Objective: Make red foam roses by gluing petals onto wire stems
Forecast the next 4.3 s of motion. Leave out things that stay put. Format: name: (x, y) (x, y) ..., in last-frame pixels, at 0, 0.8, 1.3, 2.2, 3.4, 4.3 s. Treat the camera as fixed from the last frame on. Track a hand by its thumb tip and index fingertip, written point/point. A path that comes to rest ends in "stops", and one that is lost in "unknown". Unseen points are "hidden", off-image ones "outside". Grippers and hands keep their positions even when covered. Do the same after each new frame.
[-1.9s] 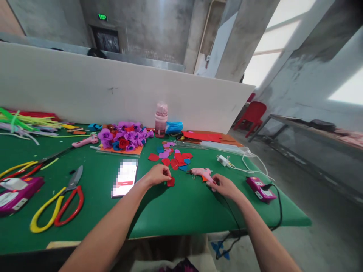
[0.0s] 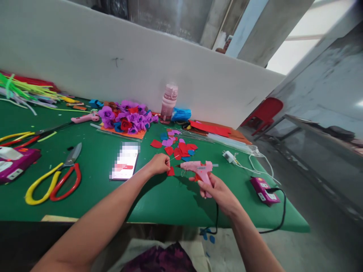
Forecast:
pink hot glue gun: (201, 169) (192, 171) (191, 171) (191, 171) (195, 170) (189, 170)
right hand: (198, 179)/(195, 177) (191, 178)/(192, 186) (190, 178)/(190, 184) (190, 177)/(189, 182) (194, 176)/(194, 183) (188, 177)/(187, 182)

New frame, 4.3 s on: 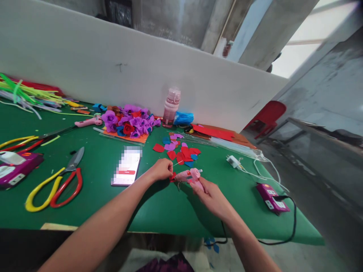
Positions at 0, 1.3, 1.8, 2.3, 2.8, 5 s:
pink hot glue gun: (193, 176) (199, 175) (196, 176) (201, 175) (197, 176) (223, 171)
red foam petal: (173, 177) (173, 178) (173, 177) (174, 176) (173, 177) (182, 148)
thin wire stem: (176, 164) (177, 164) (177, 164) (177, 164) (177, 164) (177, 151)
left hand: (169, 175)/(171, 176) (170, 174)/(171, 175) (170, 174)/(171, 176) (169, 175)/(171, 175) (170, 175)/(172, 176) (179, 152)/(177, 156)
right hand: (192, 183)/(191, 188) (197, 181)/(195, 187) (195, 182)/(194, 188) (199, 181)/(201, 191) (196, 181)/(197, 190) (185, 145)/(182, 153)

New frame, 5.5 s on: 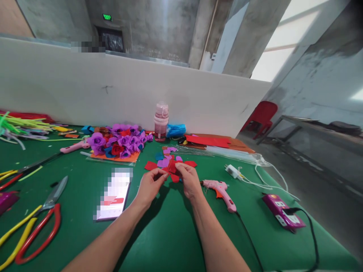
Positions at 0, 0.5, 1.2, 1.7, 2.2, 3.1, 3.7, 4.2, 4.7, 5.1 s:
red foam petal: (172, 166) (172, 166) (171, 166) (171, 166) (171, 166) (164, 170) (162, 167) stops
thin wire stem: (168, 172) (168, 172) (168, 172) (167, 173) (167, 172) (161, 176) hidden hidden hidden hidden
left hand: (170, 175)/(169, 177) (170, 174)/(169, 177) (170, 174)/(169, 176) (170, 174)/(167, 177) (172, 175)/(168, 178) (163, 172)/(162, 172) (161, 168)/(159, 170) (161, 170)/(160, 171) stops
right hand: (175, 164)/(173, 170) (175, 165)/(172, 168) (170, 168)/(169, 166) (165, 172)/(168, 166) (166, 173)/(168, 168) (161, 178)/(162, 170) (159, 173)/(162, 174) stops

